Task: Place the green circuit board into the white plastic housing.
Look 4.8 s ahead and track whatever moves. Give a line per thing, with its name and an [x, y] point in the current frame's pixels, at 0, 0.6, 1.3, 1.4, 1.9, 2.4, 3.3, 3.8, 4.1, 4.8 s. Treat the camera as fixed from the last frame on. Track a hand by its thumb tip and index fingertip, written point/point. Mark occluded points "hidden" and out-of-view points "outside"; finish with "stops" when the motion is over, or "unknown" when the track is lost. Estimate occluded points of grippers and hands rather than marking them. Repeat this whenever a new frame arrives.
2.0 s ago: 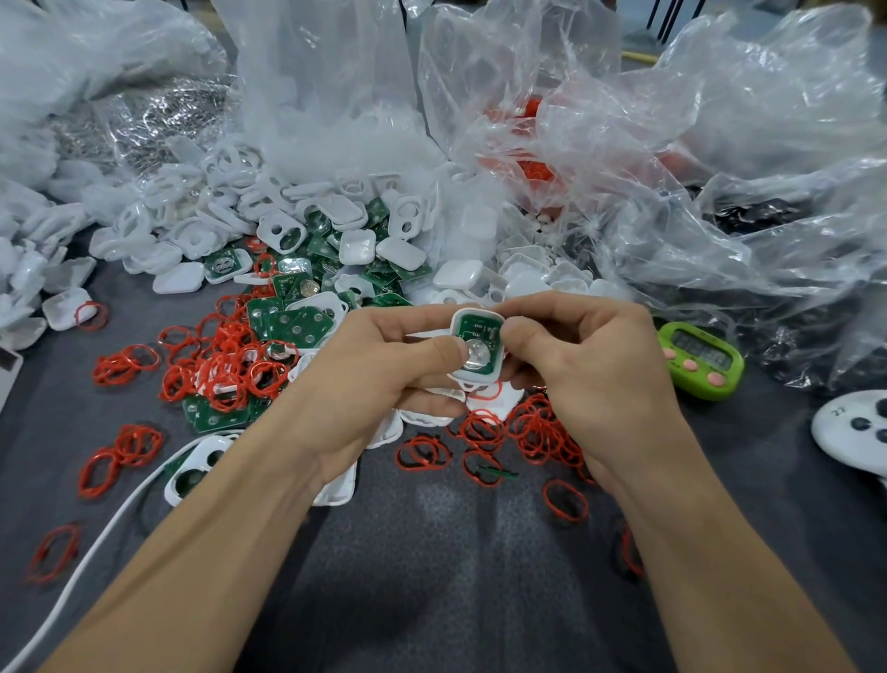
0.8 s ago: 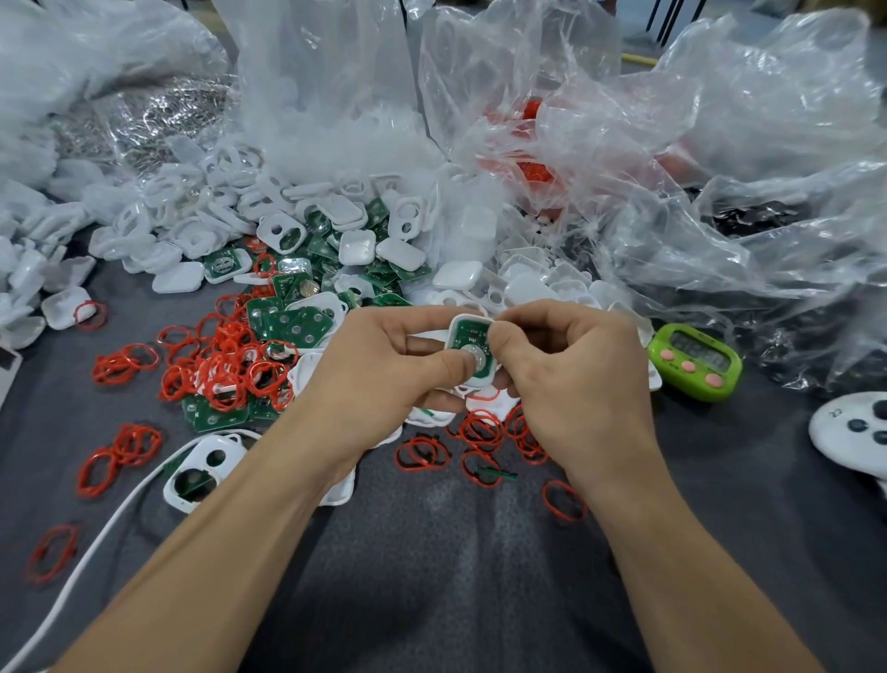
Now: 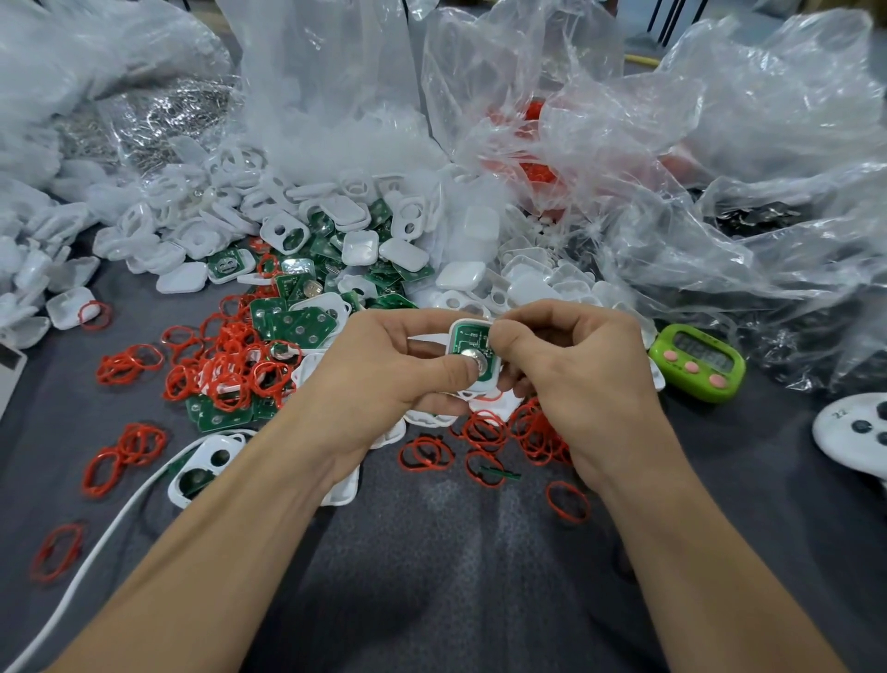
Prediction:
white plastic housing: [474, 358] [475, 358] [467, 343] [469, 340] [464, 347] [457, 350] [454, 356] stops
green circuit board: [474, 352] [475, 354] [467, 339] [469, 336] [464, 342] [457, 346] [454, 352] stops
left hand: [474, 374]/[483, 333] [470, 362]/[485, 334] [465, 346]/[484, 324] [470, 347]/[486, 322] [467, 348]/[486, 326] [462, 353]/[486, 323] [459, 354]/[479, 325] [457, 360]/[483, 339] [460, 351]/[480, 337] [461, 346]/[479, 331]
right hand: [491, 324]/[486, 322] [487, 328]/[487, 318] [489, 344]/[480, 320] [485, 342]/[482, 316] [481, 340]/[485, 328] [486, 338]/[488, 335] [475, 354]/[480, 358] stops

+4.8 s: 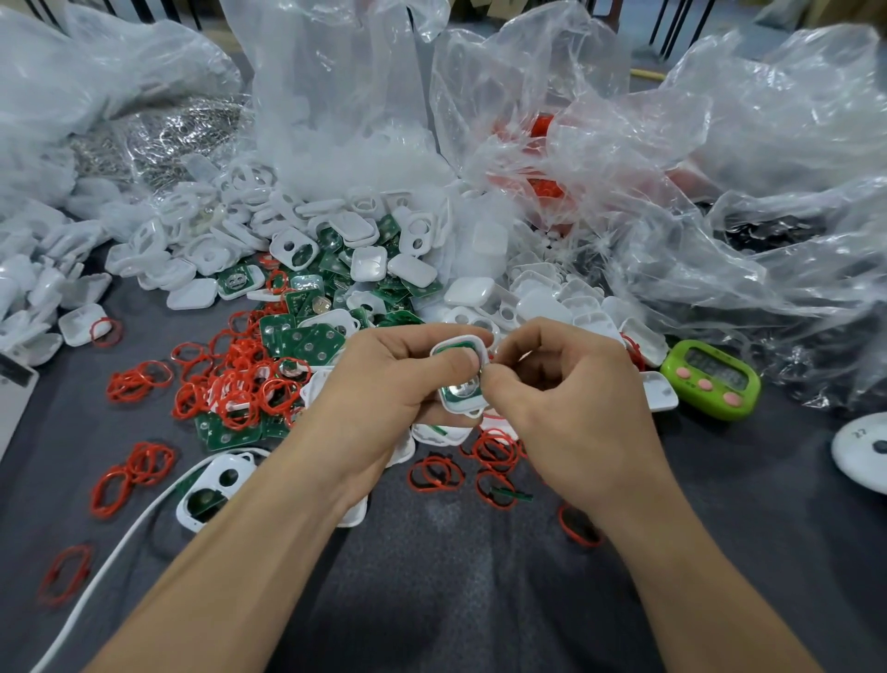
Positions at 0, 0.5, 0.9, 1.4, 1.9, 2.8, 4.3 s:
white plastic housing: [462, 375] [470, 366] [473, 367] [485, 356] [477, 353] [490, 353] [494, 366]
green circuit board: [460, 373] [470, 359] [473, 360] [483, 356] [478, 351] [564, 312] [522, 342]
left hand: [471, 364]/[489, 349] [471, 381]/[472, 344] [475, 380]/[481, 347] [480, 385]/[492, 317] [476, 380]/[485, 317] [479, 396]/[503, 321] [493, 408]/[508, 335]
right hand: [483, 370]/[494, 379] [494, 360]/[493, 360] [490, 349]/[484, 357] [488, 348]/[499, 359] [485, 369]/[481, 316] [579, 311]/[577, 295] [545, 331]/[540, 324]

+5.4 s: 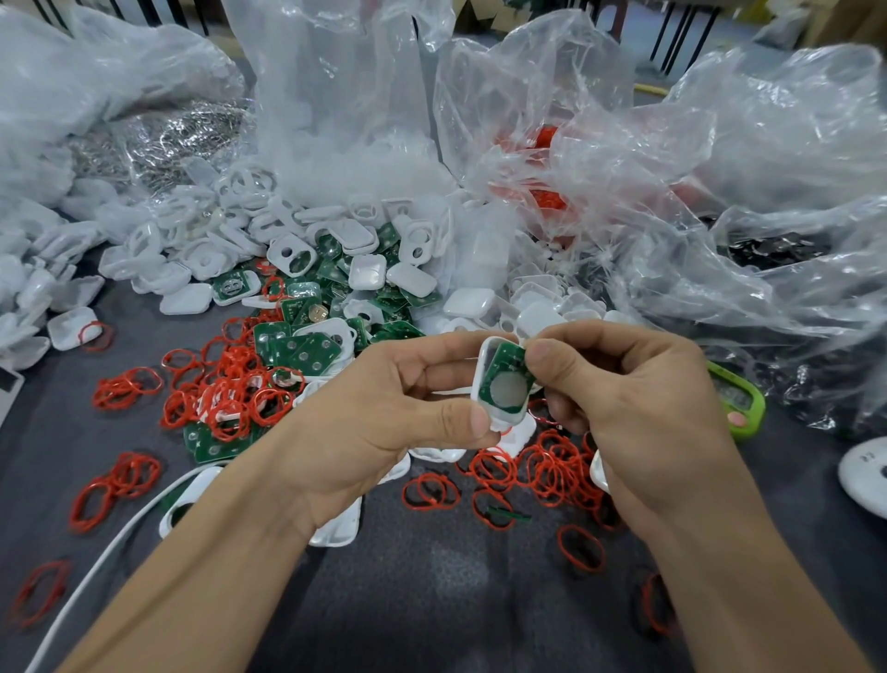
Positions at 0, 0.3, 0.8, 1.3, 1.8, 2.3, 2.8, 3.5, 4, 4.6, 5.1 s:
white plastic housing: [499, 382] [499, 383] [500, 389] [496, 392] [489, 397] [484, 390] [486, 394] [483, 387] [485, 390] [476, 386] [469, 386]
green circuit board: [507, 377] [503, 380] [501, 386] [496, 389] [489, 395] [485, 387] [486, 390] [483, 383] [485, 385] [476, 382] [469, 383]
left hand: [490, 426]/[518, 351] [489, 424]/[519, 352] [490, 432]/[522, 360] [492, 427]/[523, 359] [489, 411]/[509, 368] [483, 400]/[502, 362] [482, 407]/[503, 363] [483, 396]/[502, 357] [483, 399]/[502, 366] [475, 396]/[497, 370] [476, 386]/[494, 369]
right hand: [522, 350]/[529, 358] [512, 353]/[524, 347] [505, 358]/[518, 358] [495, 363]/[503, 354] [493, 362]/[510, 356] [507, 380]/[505, 363] [499, 378]/[502, 376] [502, 388]/[503, 371] [507, 396]/[501, 379] [498, 412]/[490, 369] [493, 412]/[481, 366]

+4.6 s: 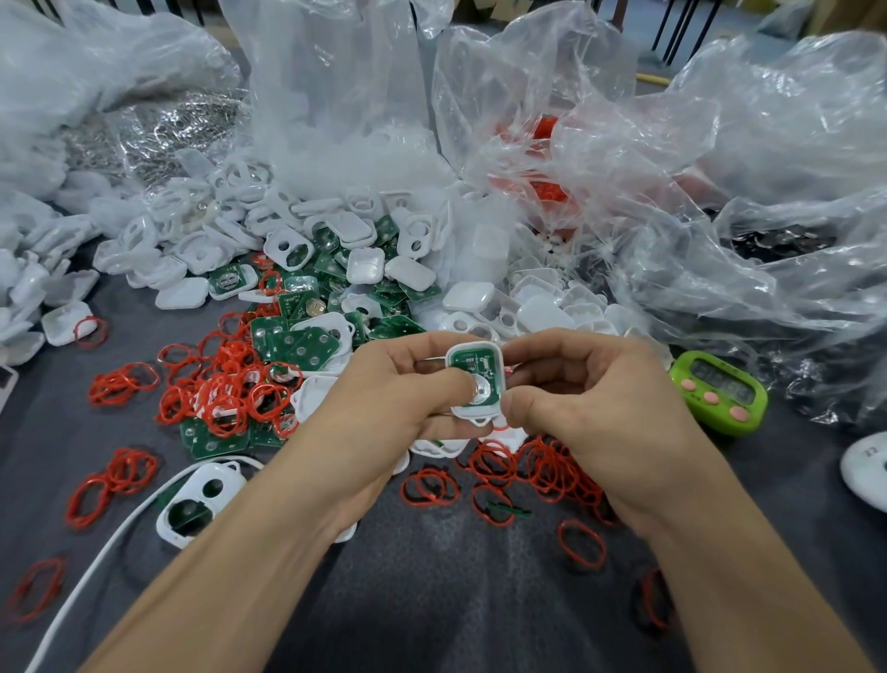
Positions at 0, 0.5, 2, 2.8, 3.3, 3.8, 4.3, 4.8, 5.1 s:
right hand: [498, 407]/[490, 364] [493, 408]/[481, 361] [493, 370]/[475, 370] [498, 365]/[495, 367] [502, 361]/[492, 362] [498, 364]/[485, 356] [497, 363]/[485, 355] [496, 365]/[487, 358] [497, 357]/[483, 355]

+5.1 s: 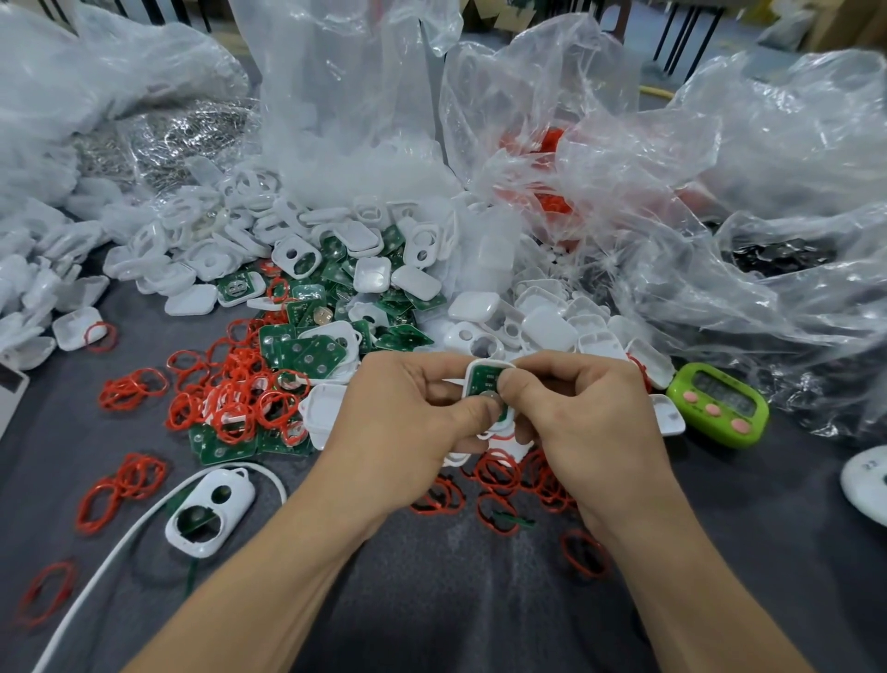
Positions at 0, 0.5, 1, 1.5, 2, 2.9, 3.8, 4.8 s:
white plastic housing: [488, 395] [494, 403] [492, 402] [495, 399] [497, 393] [484, 378] [489, 384] [496, 384]
green circuit board: [486, 391] [493, 399] [490, 398] [484, 397] [486, 390] [484, 373] [491, 379] [496, 381]
left hand: [493, 407]/[508, 375] [498, 411]/[518, 377] [497, 411]/[517, 375] [501, 403]/[527, 377] [501, 400]/[522, 369] [495, 384]/[509, 353] [484, 378]/[507, 364] [483, 366]/[504, 351]
right hand: [503, 368]/[489, 365] [506, 377]/[493, 359] [505, 379]/[493, 361] [488, 375]/[485, 379] [483, 365]/[489, 374] [493, 383]/[477, 366] [492, 384]/[486, 365] [511, 361]/[505, 350]

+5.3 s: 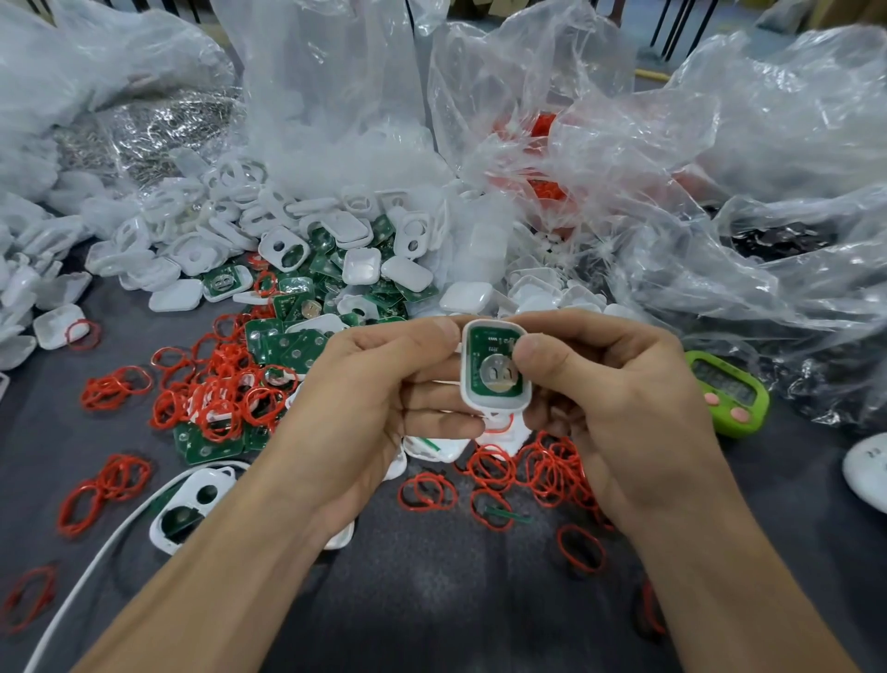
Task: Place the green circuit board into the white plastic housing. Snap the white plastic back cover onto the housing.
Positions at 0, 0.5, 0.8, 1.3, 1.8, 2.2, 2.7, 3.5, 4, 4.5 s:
white plastic housing: [495, 366] [493, 364] [484, 372] [478, 382] [479, 386] [481, 383] [487, 370] [426, 329] [429, 333] [453, 345]
green circuit board: [495, 362] [493, 360] [484, 369] [479, 379] [479, 383] [481, 382] [488, 367] [426, 326] [431, 330] [452, 343]
white plastic back cover: hidden hidden hidden hidden hidden hidden hidden [549, 344] [533, 336] [514, 343]
left hand: [452, 334]/[495, 333] [457, 367]/[492, 328] [469, 373]/[492, 337] [455, 379]/[487, 350] [457, 380]/[483, 354] [463, 382]/[489, 353] [482, 431]/[499, 327] [441, 378]/[432, 293] [443, 381]/[437, 297] [463, 397]/[459, 304]
right hand: [512, 348]/[503, 337] [514, 340]/[499, 328] [499, 345]/[490, 336] [492, 361]/[485, 347] [494, 368]/[482, 350] [492, 365]/[481, 352] [505, 352]/[495, 340] [546, 368]/[535, 330] [543, 324]/[547, 306] [525, 345]/[515, 313]

